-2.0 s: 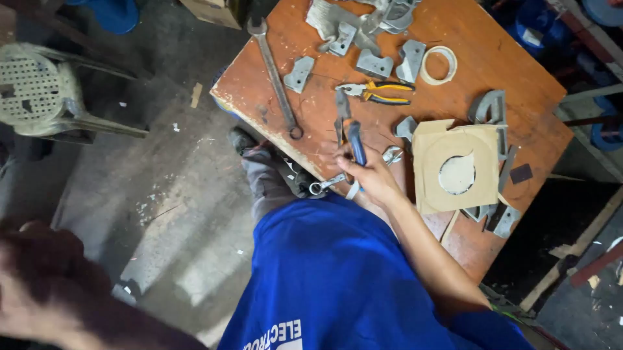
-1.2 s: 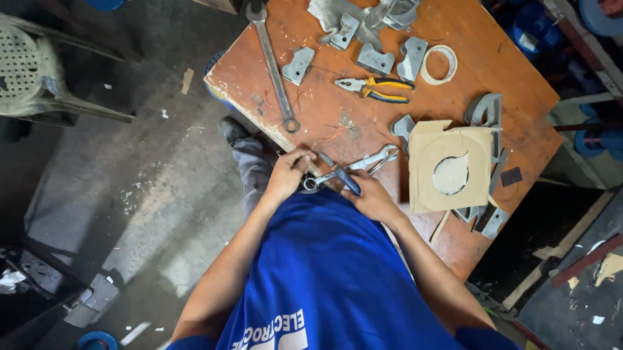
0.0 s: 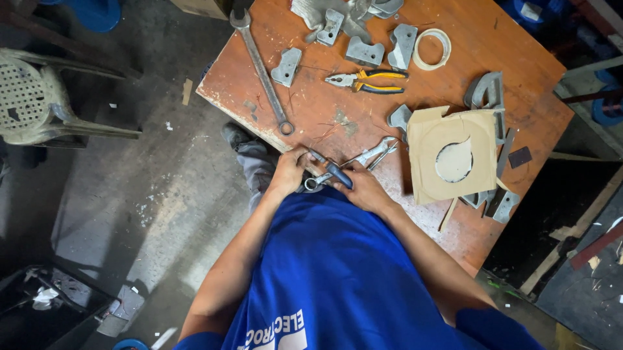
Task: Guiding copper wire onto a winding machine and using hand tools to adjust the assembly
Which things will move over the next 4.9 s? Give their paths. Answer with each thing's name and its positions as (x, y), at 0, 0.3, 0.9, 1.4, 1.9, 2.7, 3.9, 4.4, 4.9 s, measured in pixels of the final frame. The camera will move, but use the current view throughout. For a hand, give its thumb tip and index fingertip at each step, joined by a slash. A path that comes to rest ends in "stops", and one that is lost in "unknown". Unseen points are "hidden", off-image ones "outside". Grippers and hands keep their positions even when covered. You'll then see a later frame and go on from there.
left hand: (311, 155)/(315, 159) (311, 154)/(313, 156) (286, 167)/(291, 159) (303, 156)/(308, 154) (302, 157)/(306, 157) (287, 153)/(290, 153) (278, 172)/(282, 171) (274, 156)/(279, 155) (304, 157)/(308, 156)

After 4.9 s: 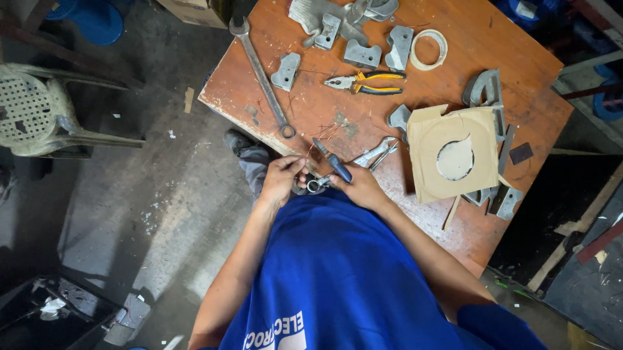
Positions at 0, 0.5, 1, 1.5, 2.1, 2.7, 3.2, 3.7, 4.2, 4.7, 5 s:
blue-handled wire cutters: (333, 162) (332, 163) (331, 163) (330, 164) (374, 177) (398, 198) (398, 198) (398, 198) (398, 198) (398, 198) hidden
short piece of thin copper wire: (310, 152) (309, 153) (308, 154) (314, 146) (321, 136) (322, 140) (323, 143) (318, 140) (321, 137) (104, 300) outside
left hand: (305, 161)/(309, 160) (306, 160)/(311, 160) (297, 159)/(304, 161) (308, 167)/(308, 162) (290, 145)/(291, 141) (236, 196)/(233, 193) (224, 293)/(226, 294) (202, 304)/(207, 301) (197, 313)/(204, 310) outside/(56, 337) outside
right hand: (330, 180)/(335, 179) (328, 181)/(337, 182) (329, 182)/(338, 185) (329, 178)/(339, 185) (371, 195)/(382, 197) (337, 150)/(343, 136) (330, 142)/(329, 135) (311, 140)/(319, 138) (320, 132)/(325, 133) (103, 304)/(101, 294) outside

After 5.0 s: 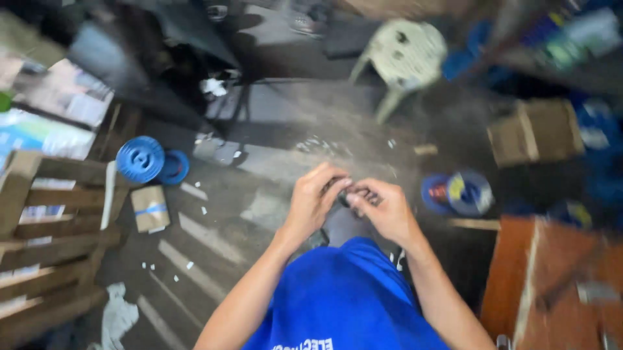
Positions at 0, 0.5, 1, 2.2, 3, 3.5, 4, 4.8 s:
short piece of thin copper wire: (347, 190) (226, 66) outside outside outside hidden hidden outside
left hand: (349, 181)/(351, 178) (150, 26)/(155, 27) outside outside outside outside outside outside
right hand: (349, 200)/(349, 190) (229, 70)/(228, 66) outside outside outside outside outside outside

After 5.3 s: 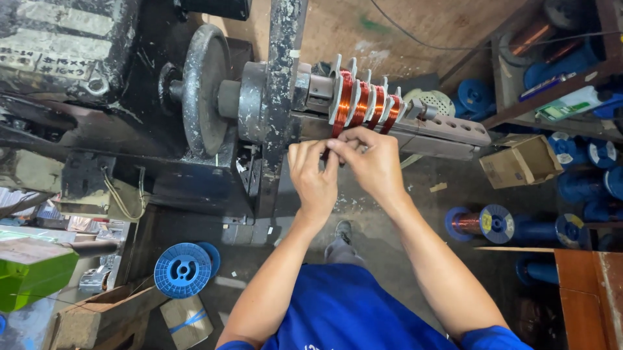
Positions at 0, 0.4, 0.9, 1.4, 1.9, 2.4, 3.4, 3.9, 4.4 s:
short piece of thin copper wire: hidden hidden hidden hidden hidden outside outside outside (519, 303)
left hand: (334, 144)/(332, 145) (336, 144)/(328, 138) (341, 148)/(332, 146) (419, 247)/(407, 247) (397, 278)/(387, 274) (525, 207)/(520, 206) (458, 295)/(447, 294) outside (491, 320)/(488, 302)
right hand: (333, 143)/(336, 140) (361, 149)/(362, 139) (417, 240)/(418, 235) outside outside outside outside outside (530, 298)/(523, 286)

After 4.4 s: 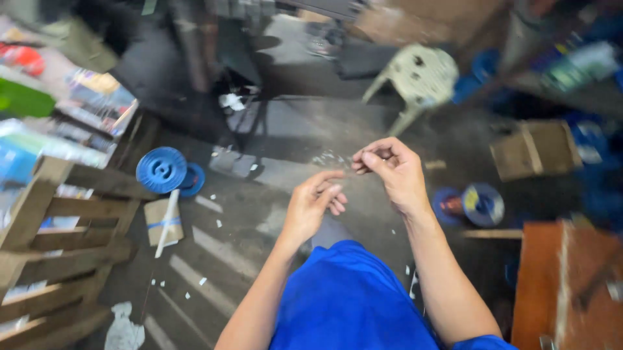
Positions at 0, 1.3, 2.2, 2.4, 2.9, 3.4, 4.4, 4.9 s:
short piece of thin copper wire: (354, 161) outside outside outside outside hidden hidden hidden
left hand: (337, 187)/(343, 175) outside outside outside outside outside outside outside
right hand: (364, 156)/(365, 149) outside outside outside outside outside outside outside

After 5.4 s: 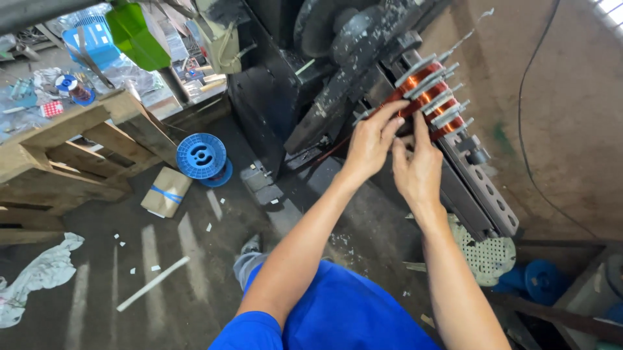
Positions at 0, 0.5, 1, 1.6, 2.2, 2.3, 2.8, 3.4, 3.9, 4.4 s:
short piece of thin copper wire: hidden (402, 120) (403, 120) (398, 114) (396, 116) (395, 118) (389, 125) (381, 134) hidden hidden
left hand: (403, 120)/(411, 102) (398, 123)/(402, 111) (396, 126)/(403, 113) (395, 126)/(399, 113) (394, 126)/(398, 114) (393, 127)/(397, 114) (392, 130)/(393, 129) (383, 146)/(390, 122) (376, 179)/(374, 165) (369, 195)/(374, 178)
right hand: (399, 141)/(416, 112) (408, 119)/(411, 121) (408, 122)/(412, 123) (415, 125)/(402, 110) (418, 124)/(402, 110) (420, 122)/(401, 109) (418, 120)/(400, 106) (384, 138)/(384, 129) (367, 191)/(368, 184) (390, 180)/(389, 180)

